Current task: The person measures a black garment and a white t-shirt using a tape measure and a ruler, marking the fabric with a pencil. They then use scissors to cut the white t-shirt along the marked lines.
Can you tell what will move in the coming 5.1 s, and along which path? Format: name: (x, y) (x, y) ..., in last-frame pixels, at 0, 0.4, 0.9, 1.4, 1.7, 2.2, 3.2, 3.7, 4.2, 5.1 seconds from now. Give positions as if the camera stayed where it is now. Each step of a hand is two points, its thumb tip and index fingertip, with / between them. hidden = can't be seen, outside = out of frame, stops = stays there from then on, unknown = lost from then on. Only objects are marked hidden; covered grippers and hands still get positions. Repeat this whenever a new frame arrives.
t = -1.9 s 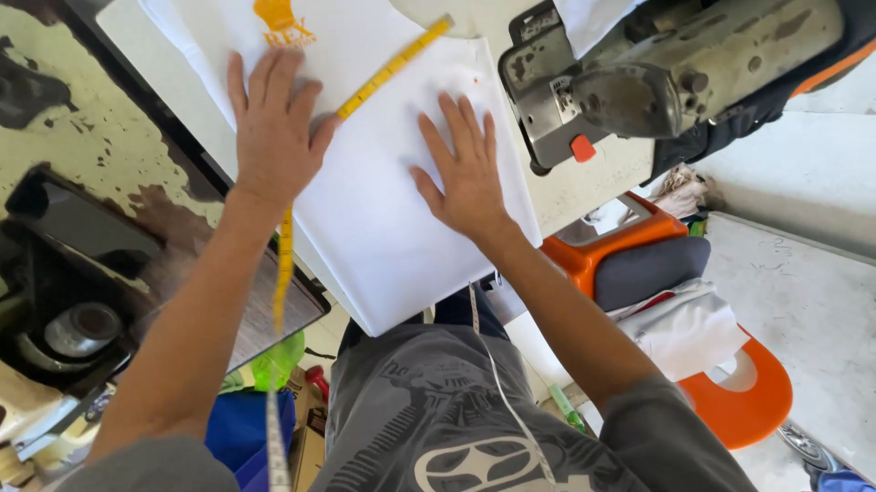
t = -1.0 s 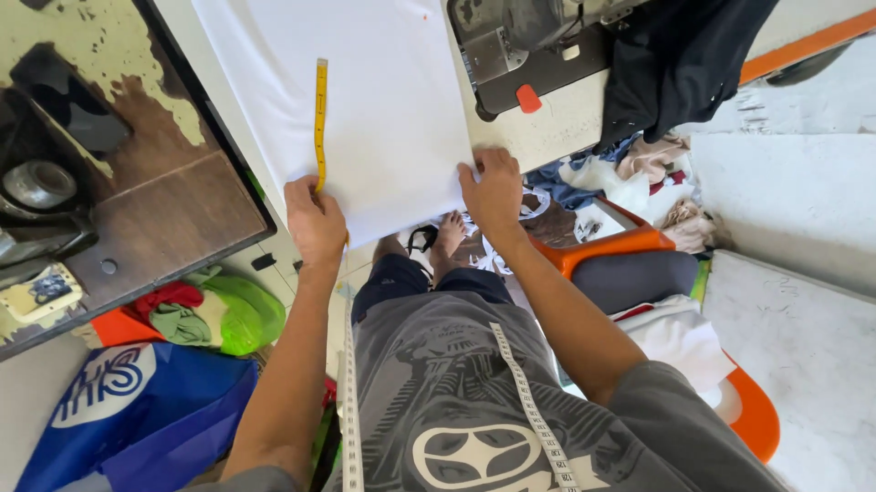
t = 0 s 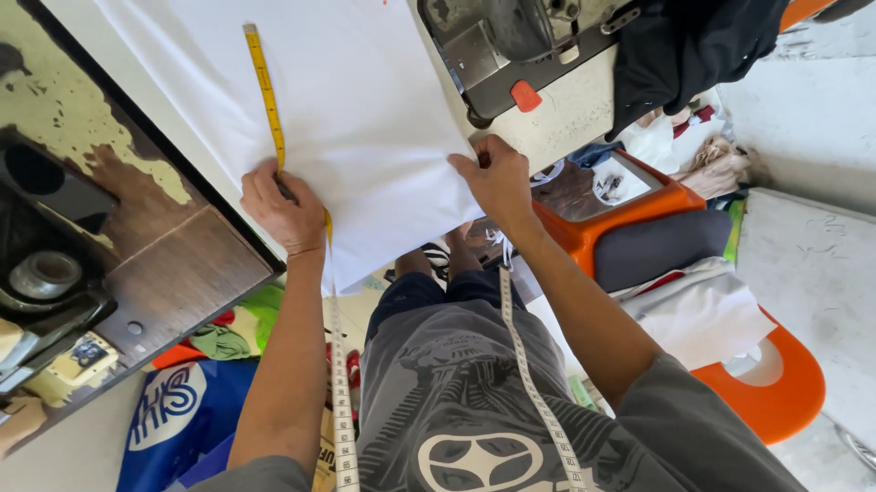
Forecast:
white t-shirt with orange logo: (328, 109) (323, 114) (303, 114) (302, 105) (313, 116) (344, 167) (331, 157) (330, 173) (340, 167) (335, 172)
yellow and white tape measure: (271, 116) (271, 116) (271, 116) (271, 116) (351, 187) (420, 266) (353, 367) stops
left hand: (283, 175)/(279, 164) (263, 156)/(242, 135) (435, 162)/(436, 165) (419, 168)/(427, 169) (365, 209)/(363, 205) (461, 239)/(444, 241) (429, 241)/(432, 237) (443, 247)/(441, 247) (397, 245)/(374, 246) (383, 261)/(372, 269)
right hand: (457, 159)/(473, 162) (465, 188)/(468, 177) (455, 200)/(463, 181) (453, 183)/(456, 187) (471, 210)/(471, 213) (465, 256)/(467, 260) (448, 250)/(445, 242) (455, 256)/(454, 252) (467, 249)/(472, 246) (469, 258)/(472, 253)

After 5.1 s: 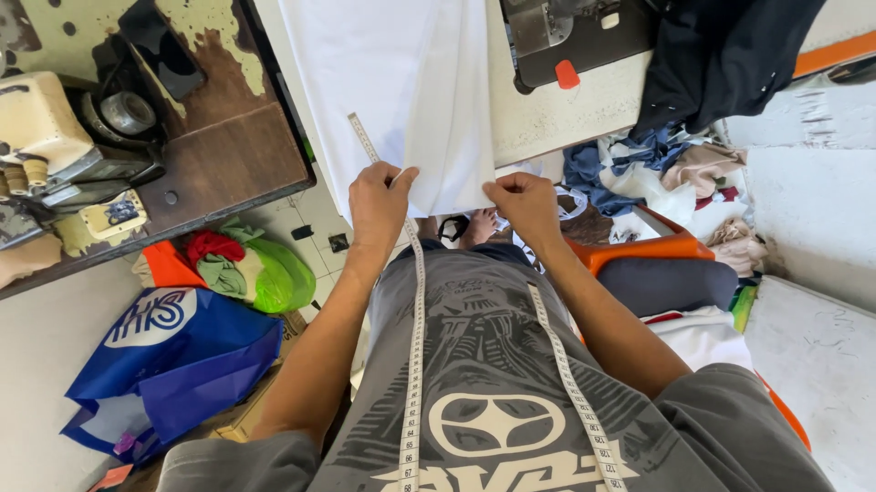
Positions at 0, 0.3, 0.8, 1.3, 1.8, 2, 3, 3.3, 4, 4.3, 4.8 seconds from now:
white t-shirt with orange logo: (397, 75) (393, 74) (398, 69) (397, 88) (399, 86) (392, 78) outside outside (397, 71) (395, 62) (387, 32)
left hand: (412, 171)/(400, 179) (428, 169)/(420, 172) (457, 168)/(443, 171) (483, 196)/(483, 191) (437, 188)/(430, 166) (354, 193)/(354, 178) (232, 70)/(227, 34) outside (336, 202)/(343, 188) (349, 240)/(359, 226) (364, 138)/(362, 111)
right hand: (488, 190)/(491, 190) (482, 185)/(484, 182) (489, 188)/(493, 190) (490, 189)/(488, 187) (481, 161)/(483, 171) (492, 122)/(494, 132) outside outside (514, 139)/(518, 146) (515, 179)/(523, 183) (517, 191)/(524, 192)

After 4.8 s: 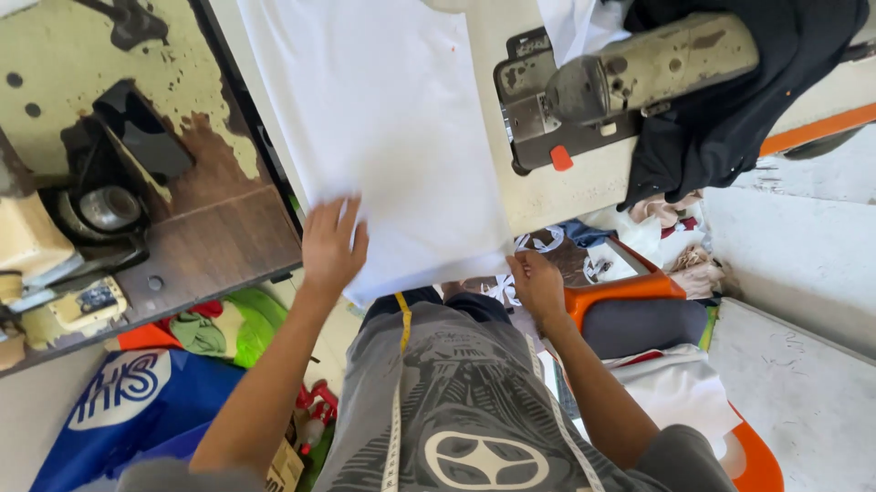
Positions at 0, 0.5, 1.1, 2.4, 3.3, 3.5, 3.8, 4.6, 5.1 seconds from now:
white t-shirt with orange logo: (383, 123) (391, 134) (401, 173) (393, 175) stops
yellow and white tape measure: (405, 321) (405, 321) (405, 321) (446, 224) (467, 217) (438, 224) (408, 234) (394, 235) (390, 235)
right hand: (510, 259)/(515, 258) (506, 206)/(516, 212) (509, 218)/(505, 215) (508, 246)/(499, 221) (496, 247)/(486, 211) (498, 249)/(485, 210) (500, 248)/(486, 212) (490, 242)/(474, 211) (488, 241)/(471, 210)

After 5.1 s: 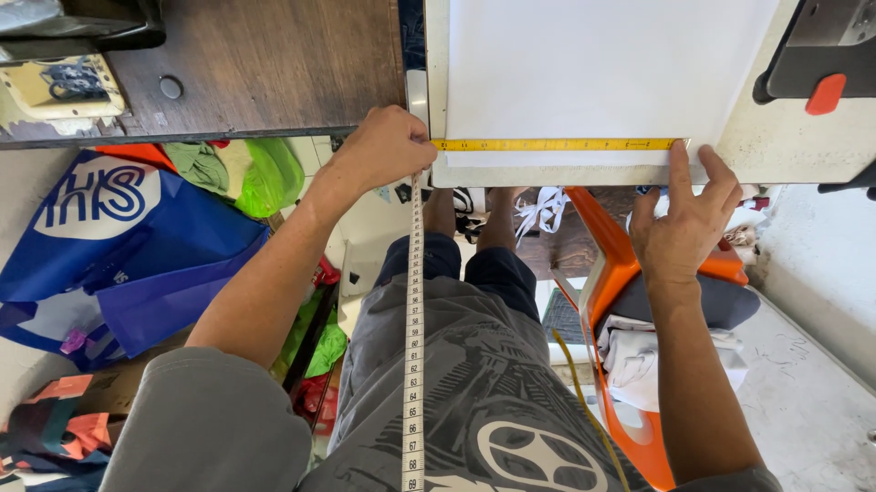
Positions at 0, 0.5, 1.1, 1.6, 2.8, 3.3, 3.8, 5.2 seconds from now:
yellow and white tape measure: (554, 144) (559, 143) (571, 146) (569, 158) (565, 146) outside outside outside
red tailor's chalk: (825, 94) (825, 94) (825, 94) (770, 130) (814, 135) stops
left hand: (419, 152)/(406, 169) (438, 148)/(416, 154) (667, 149)/(653, 145) (670, 145)/(649, 147) (652, 151)/(644, 141) outside outside outside
right hand: (666, 191)/(677, 144) (655, 199)/(679, 147) (681, 192)/(706, 147) (773, 131)/(782, 132) (791, 107)/(814, 82) outside outside outside

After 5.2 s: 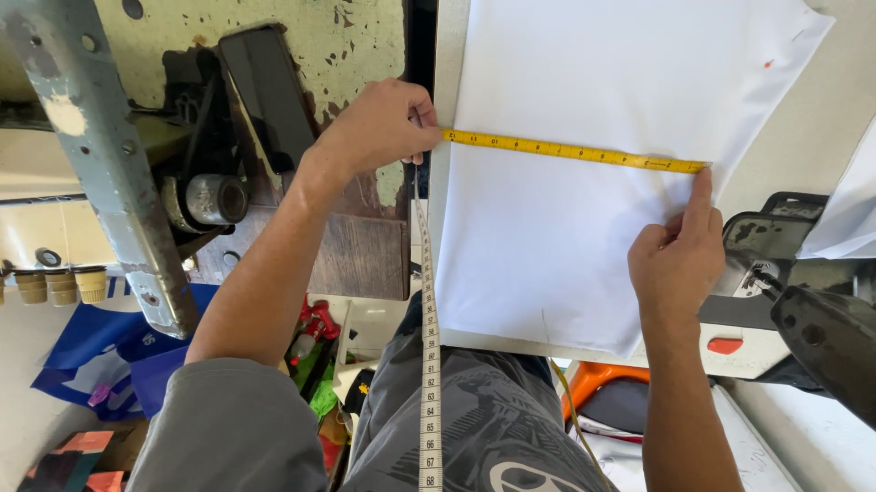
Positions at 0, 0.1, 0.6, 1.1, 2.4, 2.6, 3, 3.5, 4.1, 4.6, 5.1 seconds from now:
white t-shirt with orange logo: (589, 116) (589, 116) (589, 116) (589, 116) (589, 116) (589, 116) (588, 140) (565, 188) (574, 193) (579, 182) (567, 173)
yellow and white tape measure: (572, 152) (573, 150) (586, 153) (543, 146) (544, 141) (547, 140) (496, 274) stops
red tailor's chalk: (724, 346) (724, 346) (724, 346) (724, 346) (713, 170) (687, 272) (773, 355) (753, 329) stops
left hand: (434, 134)/(430, 141) (433, 134)/(430, 140) (522, 131)/(513, 107) (685, 170)/(689, 164) (670, 174)/(679, 166) (672, 178)/(689, 164) (574, 276)/(586, 232) (552, 339)/(562, 301) (699, 141)/(711, 126) (695, 107)/(719, 93) (669, 112)/(675, 96)
right hand: (671, 231)/(707, 170) (671, 231)/(707, 171) (665, 230)/(709, 171) (688, 286)/(729, 264) (708, 171)/(718, 179) (674, 270)/(675, 273) (768, 344)/(773, 344) (671, 263)/(673, 262) (707, 183)/(696, 191) (707, 164)/(698, 158) (706, 166)/(695, 160)

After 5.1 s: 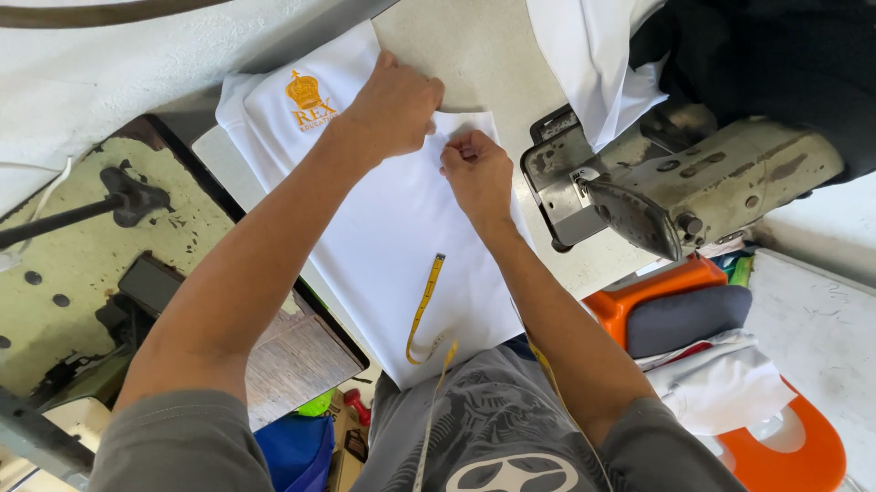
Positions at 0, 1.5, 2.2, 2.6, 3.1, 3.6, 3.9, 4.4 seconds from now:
white t-shirt with orange logo: (390, 212) (404, 221) (404, 221) (404, 221) (404, 221) (404, 221) (404, 221) (437, 265)
black garment: (794, 68) (794, 68) (794, 68) (803, 166) (861, 273) stops
metal tailor's scissors: hidden hidden hidden (685, 180) (698, 178) (693, 219) (700, 244) (700, 244)
left hand: (427, 126)/(418, 117) (412, 137)/(413, 109) (492, 284)/(473, 248) (512, 329)/(487, 302) (519, 309)/(496, 279) (540, 312)/(565, 296) (562, 304)/(563, 298) (548, 309)/(550, 297)
right hand: (452, 154)/(445, 153) (469, 203)/(476, 186) (669, 245)/(689, 224) (783, 196)/(790, 192) (710, 200)/(715, 180) (685, 237)/(688, 230) (615, 305)/(610, 291) (563, 312)/(561, 310)

